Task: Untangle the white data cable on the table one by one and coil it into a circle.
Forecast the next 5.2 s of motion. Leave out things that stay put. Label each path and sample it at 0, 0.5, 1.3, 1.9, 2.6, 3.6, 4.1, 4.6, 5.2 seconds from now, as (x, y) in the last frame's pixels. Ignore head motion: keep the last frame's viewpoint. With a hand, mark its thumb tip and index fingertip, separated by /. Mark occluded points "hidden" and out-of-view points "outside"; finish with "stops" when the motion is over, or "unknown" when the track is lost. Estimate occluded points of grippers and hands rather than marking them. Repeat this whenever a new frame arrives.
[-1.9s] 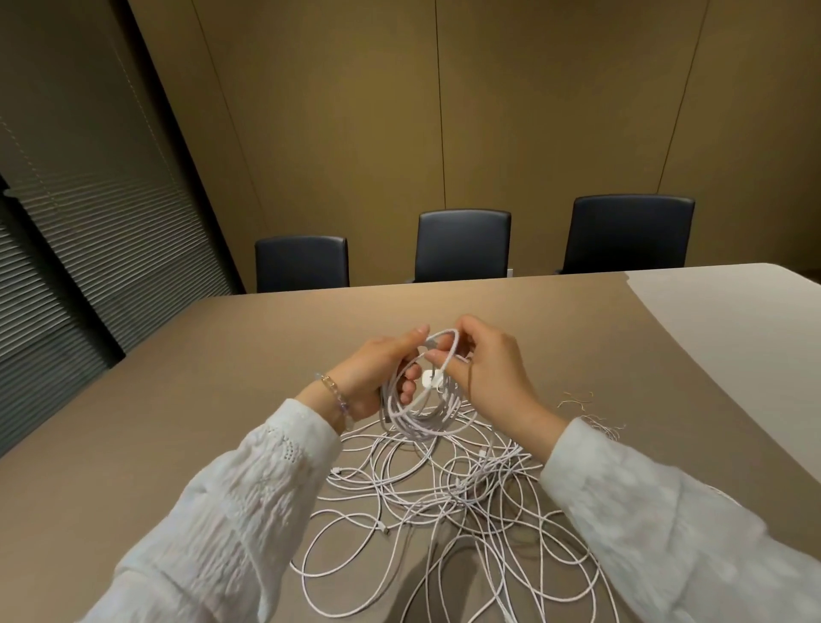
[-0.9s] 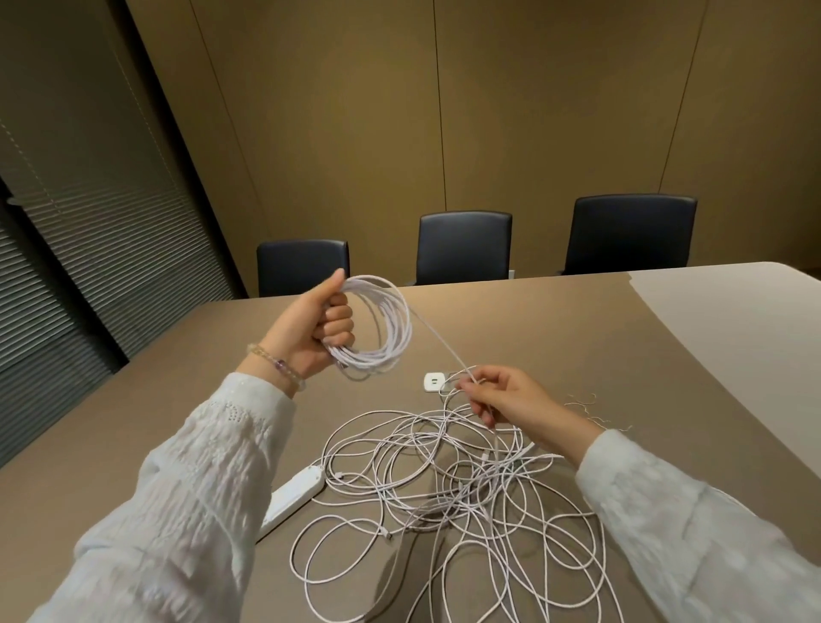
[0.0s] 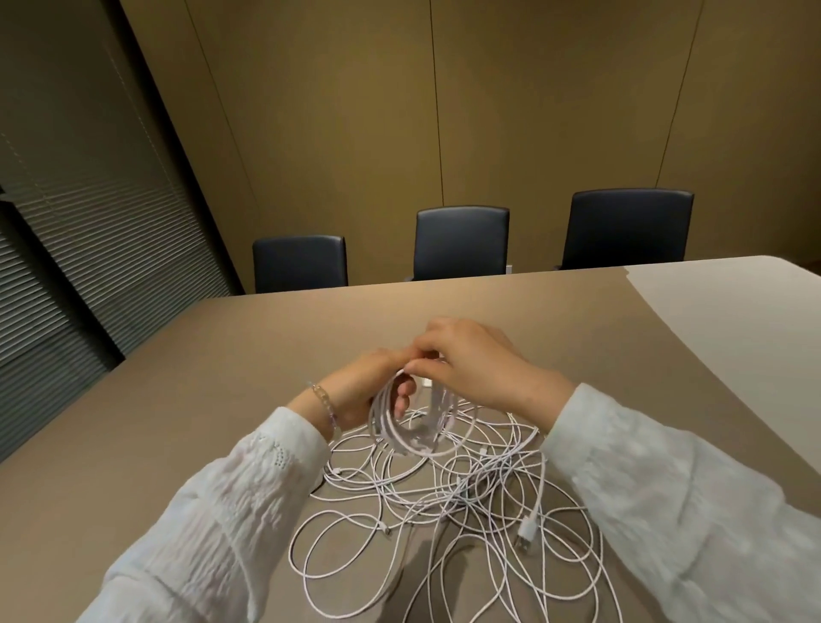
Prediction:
white data cable: (410, 411) (414, 389) (417, 359) (467, 348) (566, 363) (625, 447) (623, 460) (642, 457) (652, 458)
white twist tie: hidden hidden hidden hidden hidden (627, 414) (620, 424) (643, 401) (670, 412)
left hand: (428, 351)/(421, 380) (410, 326)/(390, 355) (385, 312)/(376, 342) (445, 311)/(469, 354) (547, 311)/(541, 342) (594, 413)/(605, 428) (590, 429)/(602, 444) (607, 423)/(619, 439) (615, 422)/(627, 439)
right hand: (402, 357)/(407, 359) (472, 357)/(464, 360) (425, 417)/(425, 419) (436, 397)/(465, 396) (576, 347)/(567, 355) (646, 423)/(638, 423) (635, 421)/(631, 424) (672, 401)/(660, 405) (694, 401)/(678, 397)

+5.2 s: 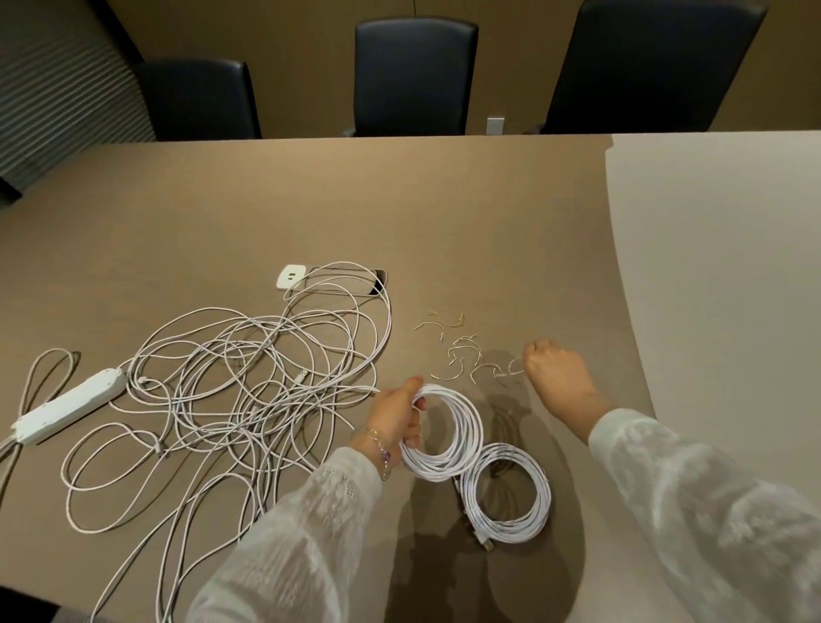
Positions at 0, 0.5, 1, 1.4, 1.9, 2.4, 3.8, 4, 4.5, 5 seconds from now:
white data cable: (441, 433) (431, 428) (444, 433) (446, 452) (459, 485) (457, 521) (395, 461) (449, 501) (429, 608) (435, 618)
white twist tie: (513, 369) (479, 368) (459, 399) (446, 393) (461, 406) (478, 436) (474, 492) (470, 489) (450, 505) hidden
left hand: (420, 380)/(420, 406) (407, 378)/(408, 405) (427, 371)/(427, 408) (434, 378)/(425, 416) (477, 428)/(454, 438) (477, 463)/(478, 471) (432, 556)/(431, 514) (478, 504)/(469, 479) (454, 551)/(463, 470) (452, 401)/(449, 518)
right hand: (545, 361)/(534, 350) (492, 373)/(493, 383) (463, 415)/(461, 432) (451, 399)/(456, 409) (457, 403)/(465, 409) (481, 461)/(477, 444) (461, 486)/(466, 488) (467, 481)/(469, 468) (460, 519)/(431, 515) (407, 534)/(416, 500)

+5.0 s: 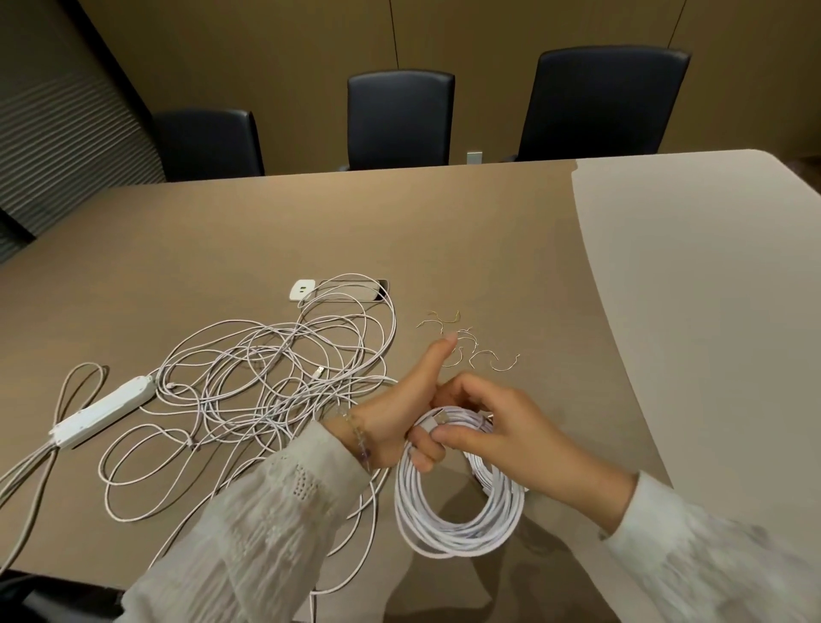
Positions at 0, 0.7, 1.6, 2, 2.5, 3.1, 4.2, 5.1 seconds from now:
white data cable: (459, 486) (480, 413) (464, 413) (455, 397) (461, 385) (456, 379) (449, 453) (439, 462)
white twist tie: hidden hidden hidden hidden hidden hidden (474, 500) (458, 514)
white twist tie: (484, 355) (484, 355) (484, 355) (484, 355) (492, 356) (462, 374) (451, 382) (461, 393)
left hand: (460, 332)/(465, 412) (477, 421)/(476, 415) (437, 366)/(445, 395) (438, 358)/(438, 377) (445, 350)/(444, 366) (436, 344)/(441, 361) (456, 377)/(436, 391) (464, 419)/(443, 427)
right hand: (433, 432)/(438, 409) (498, 364)/(507, 361) (487, 385)/(472, 361) (518, 376)/(504, 361) (519, 366)/(519, 365) (478, 378)/(477, 387) (450, 390)/(457, 386) (469, 386)/(465, 386)

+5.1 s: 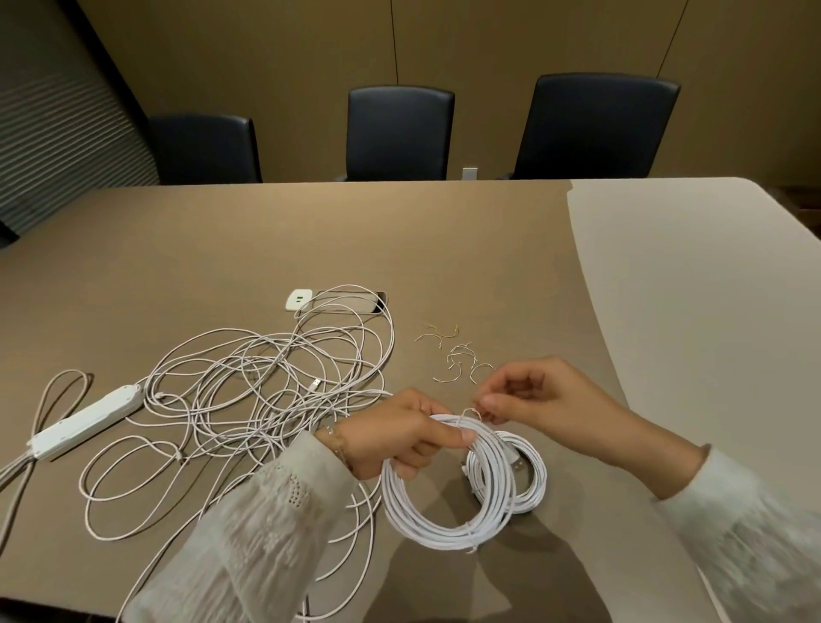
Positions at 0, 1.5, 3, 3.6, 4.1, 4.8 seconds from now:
white data cable: (449, 484) (454, 429) (390, 553) (296, 577) stops
white data cable: hidden hidden hidden (266, 614) (186, 602) (70, 396)
left hand: (476, 439)/(456, 449) (470, 414)/(459, 416) (383, 534)/(378, 516) outside outside outside
right hand: (482, 406)/(477, 406) (476, 405)/(481, 404) (402, 531)/(387, 532) outside (204, 579)/(213, 574) (238, 494)/(232, 491)

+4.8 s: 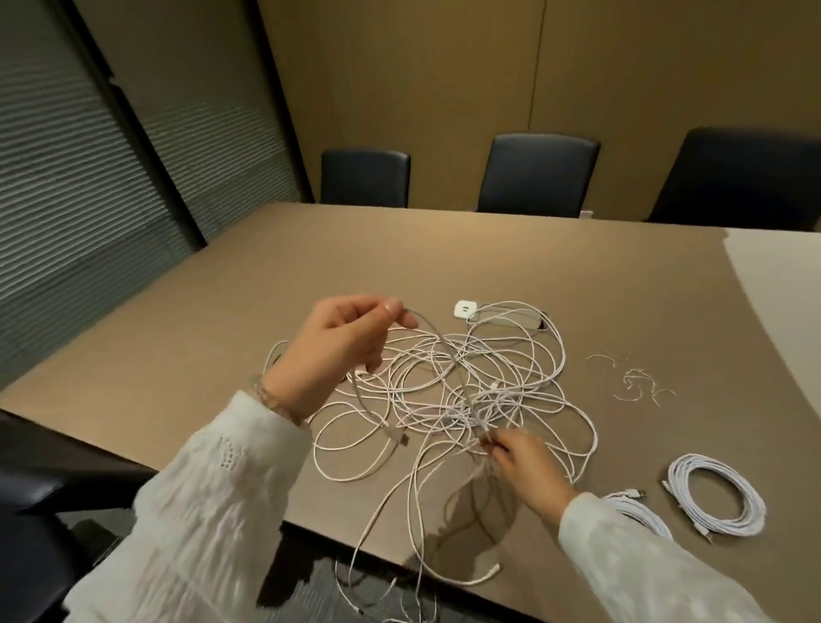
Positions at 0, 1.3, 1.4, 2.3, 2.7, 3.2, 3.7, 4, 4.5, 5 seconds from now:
white data cable: (434, 337) (473, 251) (469, 249) (427, 339) (401, 343) (362, 253) (381, 243) (407, 250) (384, 270) (399, 312)
left hand: (400, 300)/(413, 324) (372, 356)/(368, 363) (362, 345)/(362, 355) (414, 323)/(416, 341) (425, 325)/(419, 363) (330, 198)/(336, 226) (351, 213)/(362, 243) (394, 255)/(388, 301) (396, 260)/(373, 286) (405, 274)/(390, 301)
right hand: (493, 450)/(483, 448) (573, 231)/(548, 239) (562, 237)/(548, 252) (448, 304)/(431, 316) (415, 340)/(410, 343) (469, 385)/(461, 397) (408, 323)/(402, 317) (420, 302)/(422, 301) (436, 313)/(429, 335) (445, 256)/(428, 286)

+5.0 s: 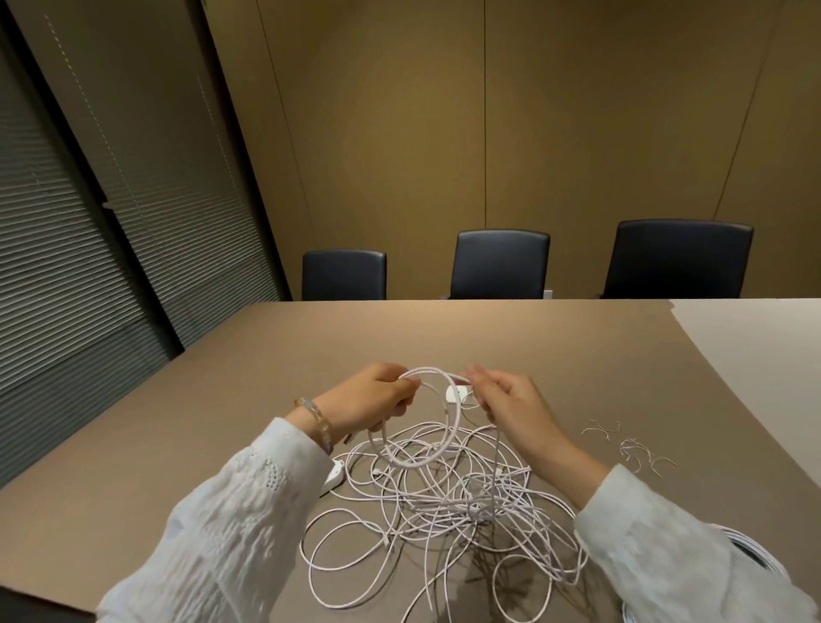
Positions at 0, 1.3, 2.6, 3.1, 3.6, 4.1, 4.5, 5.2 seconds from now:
white data cable: (421, 414) (410, 381) (392, 370) (394, 385) (434, 406) (390, 376) (311, 293) (337, 307)
left hand: (420, 377)/(410, 404) (399, 332)/(413, 357) (385, 332)/(390, 364) (432, 373)/(411, 398) (434, 374)/(425, 386) (387, 332)/(386, 348) (280, 256)/(283, 271) (311, 272)/(327, 292)
right hand: (461, 361)/(446, 388) (457, 389)/(445, 415) (443, 394)/(444, 391) (437, 375)/(438, 373) (441, 395)/(463, 384) (459, 386)/(452, 405) (449, 478)/(443, 488) (432, 365)/(429, 367)

